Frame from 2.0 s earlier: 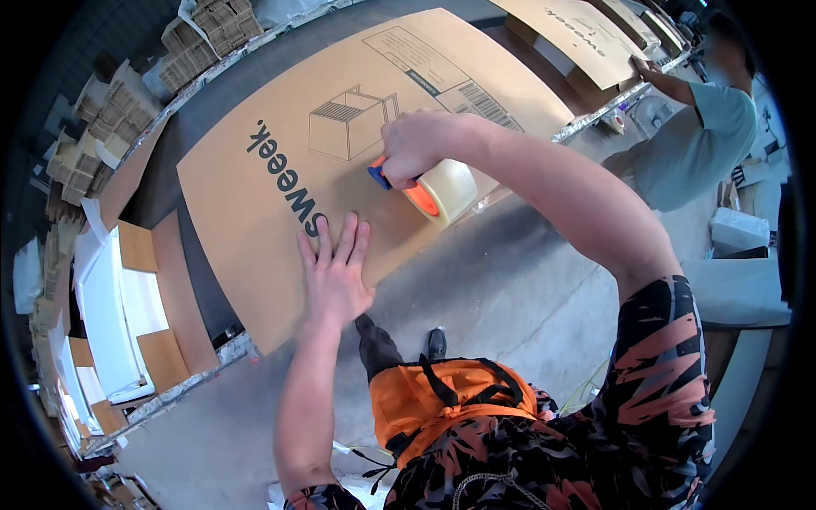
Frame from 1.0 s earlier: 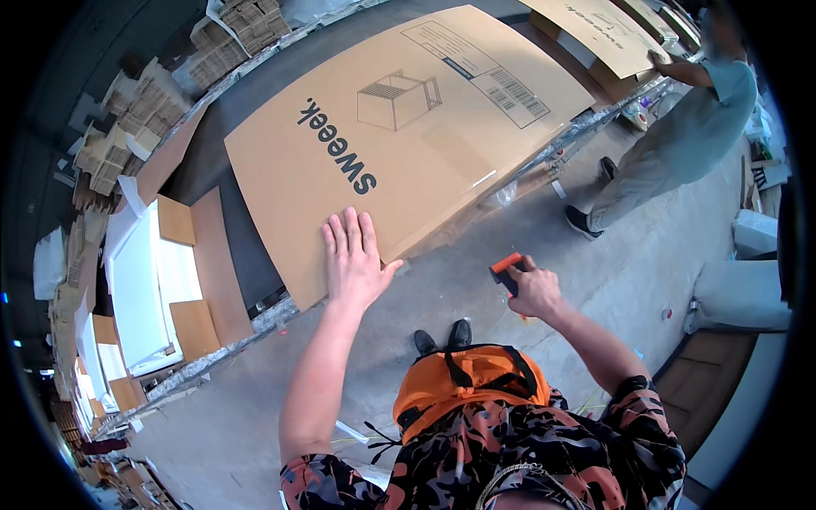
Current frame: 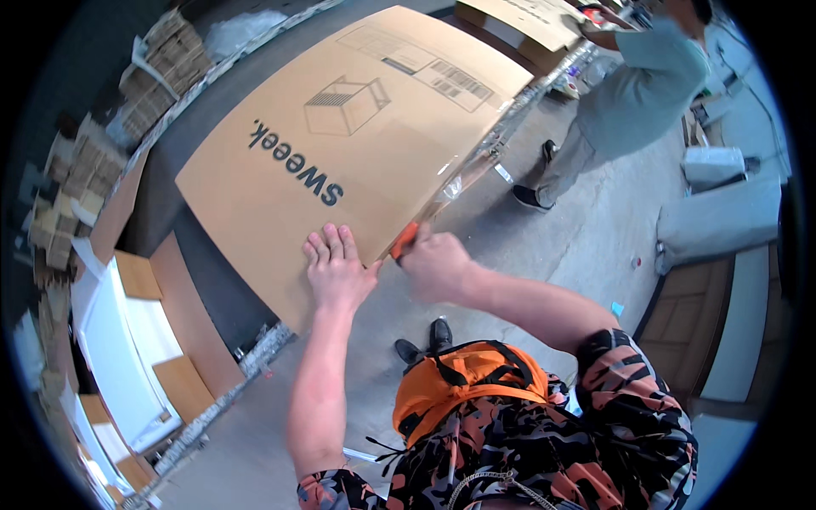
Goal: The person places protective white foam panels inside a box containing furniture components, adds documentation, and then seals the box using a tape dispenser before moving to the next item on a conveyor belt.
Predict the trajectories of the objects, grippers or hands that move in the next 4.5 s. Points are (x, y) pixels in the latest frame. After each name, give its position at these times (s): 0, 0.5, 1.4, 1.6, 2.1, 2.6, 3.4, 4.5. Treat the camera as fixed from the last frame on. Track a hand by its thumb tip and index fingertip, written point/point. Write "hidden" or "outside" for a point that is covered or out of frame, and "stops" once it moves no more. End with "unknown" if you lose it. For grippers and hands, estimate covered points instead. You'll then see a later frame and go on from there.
blue and orange tape dispenser: (408, 242) (466, 284) (523, 192) (505, 199) (479, 180) (448, 170) (525, 85) (560, 193)
left hand: (375, 266)/(339, 228) (397, 244)/(353, 179) (474, 205)/(484, 203) (443, 224)/(462, 214) (384, 263)/(397, 260) (369, 265)/(368, 277) (372, 232)/(343, 224) (490, 103)/(473, 82)
right hand: (427, 285)/(421, 260) (475, 310)/(468, 291) (548, 201)/(528, 189) (536, 204)/(511, 199) (520, 176)/(486, 183) (491, 168)/(460, 175) (528, 111)/(520, 104) (575, 213)/(559, 206)

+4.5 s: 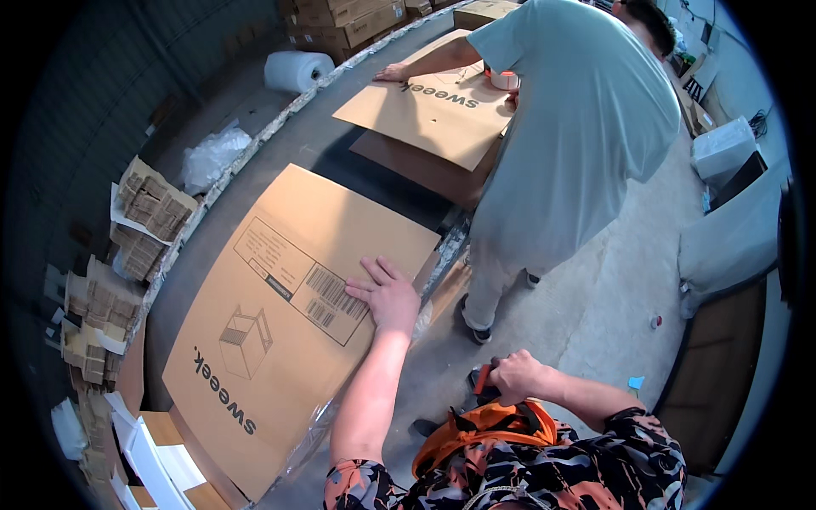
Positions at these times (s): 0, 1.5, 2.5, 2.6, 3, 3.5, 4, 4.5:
large brown sweeek cardboard box: (287, 325) (295, 294) (318, 315) (318, 317) (320, 306) (313, 309) (326, 278) (300, 297)
blue and orange tape dispenser: (488, 379) (270, 318) stops
left hand: (400, 281)/(377, 259) (300, 391)/(283, 367) (370, 437)/(321, 400) (365, 423)/(318, 395) (360, 410)/(319, 390) (368, 397)/(339, 345) (402, 381)/(362, 342) (422, 322)/(397, 280)
right hand: (505, 400)/(493, 386) (337, 236)/(354, 205) (400, 301)/(425, 272) (417, 329)/(427, 267) (399, 322)/(388, 313) (471, 306)/(464, 297) (431, 288)/(438, 254) (428, 258)/(436, 240)

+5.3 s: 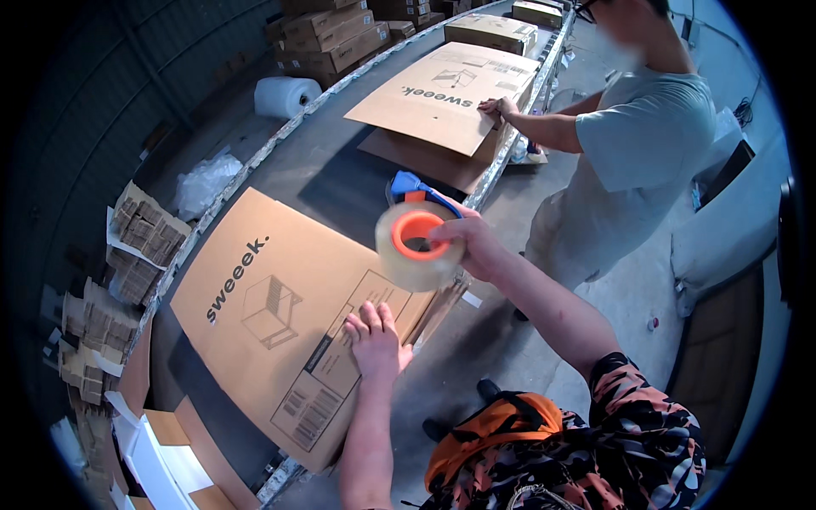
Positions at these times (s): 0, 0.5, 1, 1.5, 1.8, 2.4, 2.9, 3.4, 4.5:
blue and orange tape dispenser: (418, 236) (428, 315) (434, 352) (472, 357) (475, 364) (324, 305) (332, 313) stops
left hand: (405, 347)/(378, 305) (399, 348)/(387, 291) (397, 348)/(403, 285) (395, 370)/(366, 321) (351, 446)/(314, 413) (354, 426)/(331, 403) (356, 429)/(332, 414) (357, 430)/(333, 416) (364, 418)/(347, 400)
right hand: (433, 235)/(413, 204) (458, 342)/(441, 322) (453, 375)/(439, 353) (483, 366)/(480, 332) (483, 373)/(484, 338) (339, 310)/(342, 277) (448, 306)/(450, 275) (457, 302)/(455, 278) (440, 294)/(461, 287)

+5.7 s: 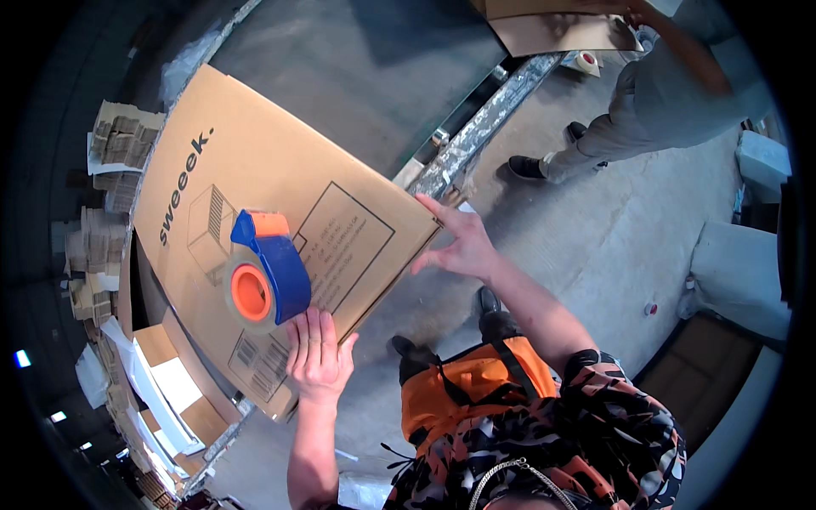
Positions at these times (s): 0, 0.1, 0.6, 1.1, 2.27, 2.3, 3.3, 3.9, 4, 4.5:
large brown sweeek cardboard box: (268, 236) (267, 240) (258, 238) (264, 232) (299, 230) stops
blue and orange tape dispenser: (265, 275) (265, 275) (265, 275) (265, 275) (347, 305) (343, 304) (523, 169) (392, 350) (381, 352) (335, 382)
left hand: (353, 335)/(323, 313) (354, 339)/(324, 317) (355, 334)/(327, 313) (333, 373)/(278, 339) (326, 359)/(254, 338) (328, 359)/(256, 337) (316, 389)/(328, 371) (310, 393)/(326, 378) (308, 401)/(295, 376) (428, 273)/(420, 252)
right hand: (414, 279)/(421, 193) (413, 273)/(421, 192) (425, 253)/(438, 199) (402, 290)/(379, 239) (276, 380)/(278, 350) (285, 382)/(290, 355) (558, 177)/(538, 161) (416, 372)/(420, 312) (404, 374)/(409, 314) (352, 416)/(365, 366)

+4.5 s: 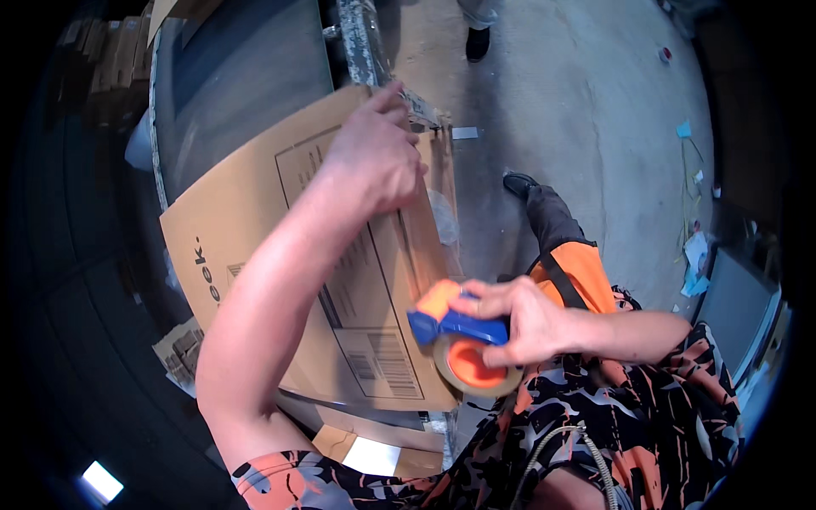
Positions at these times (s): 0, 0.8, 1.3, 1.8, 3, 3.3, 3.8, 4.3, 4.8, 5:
blue and orange tape dispenser: (467, 342) (413, 381) (405, 365) (464, 337) (403, 366) (527, 270) (498, 133) (431, 25) (443, 26) (476, 100)
left hand: (422, 173)/(404, 168) (434, 351)/(454, 331) (412, 348)/(418, 316) (424, 363)/(401, 320) unknown
right hand: (483, 354)/(456, 299) (415, 392)/(416, 373) (423, 387)/(405, 374) (478, 338)/(451, 302) (430, 381)/(410, 368) (531, 282)/(519, 236) (523, 134)/(484, 85) (453, 17)/(412, 14) (446, 14)/(397, 49) (477, 73)/(423, 100)

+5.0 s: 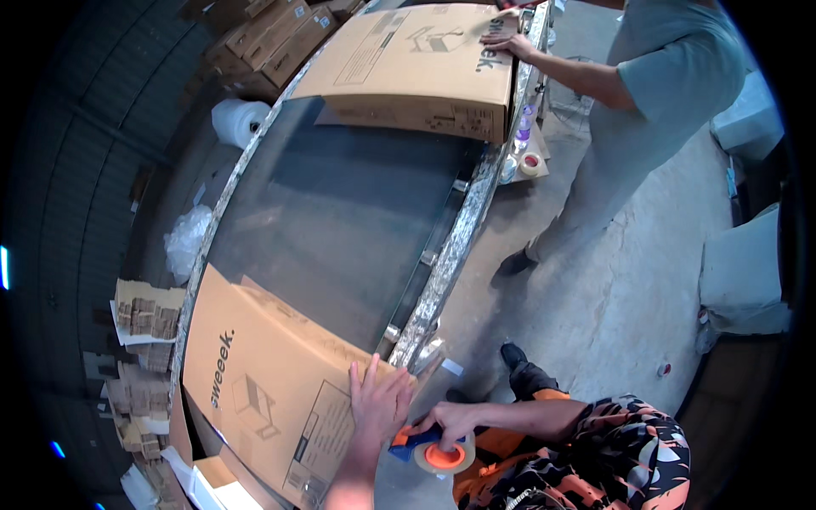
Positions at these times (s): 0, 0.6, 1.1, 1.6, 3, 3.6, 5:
blue and orange tape dispenser: (436, 449) (489, 360) (466, 358) (531, 313) (444, 338) (483, 397) (458, 432)
left hand: (409, 388)/(406, 377) (423, 393)/(411, 368) (422, 378)/(415, 375) (421, 376)/(418, 358) (437, 408)/(376, 370) (429, 368)/(424, 361) (439, 344)/(430, 334)
right hand: (447, 443)/(413, 428) (506, 357)/(460, 345) (504, 365)/(460, 361) (537, 352)/(522, 349) (445, 326)/(411, 338) (500, 406)/(464, 383) (483, 438)/(443, 426)

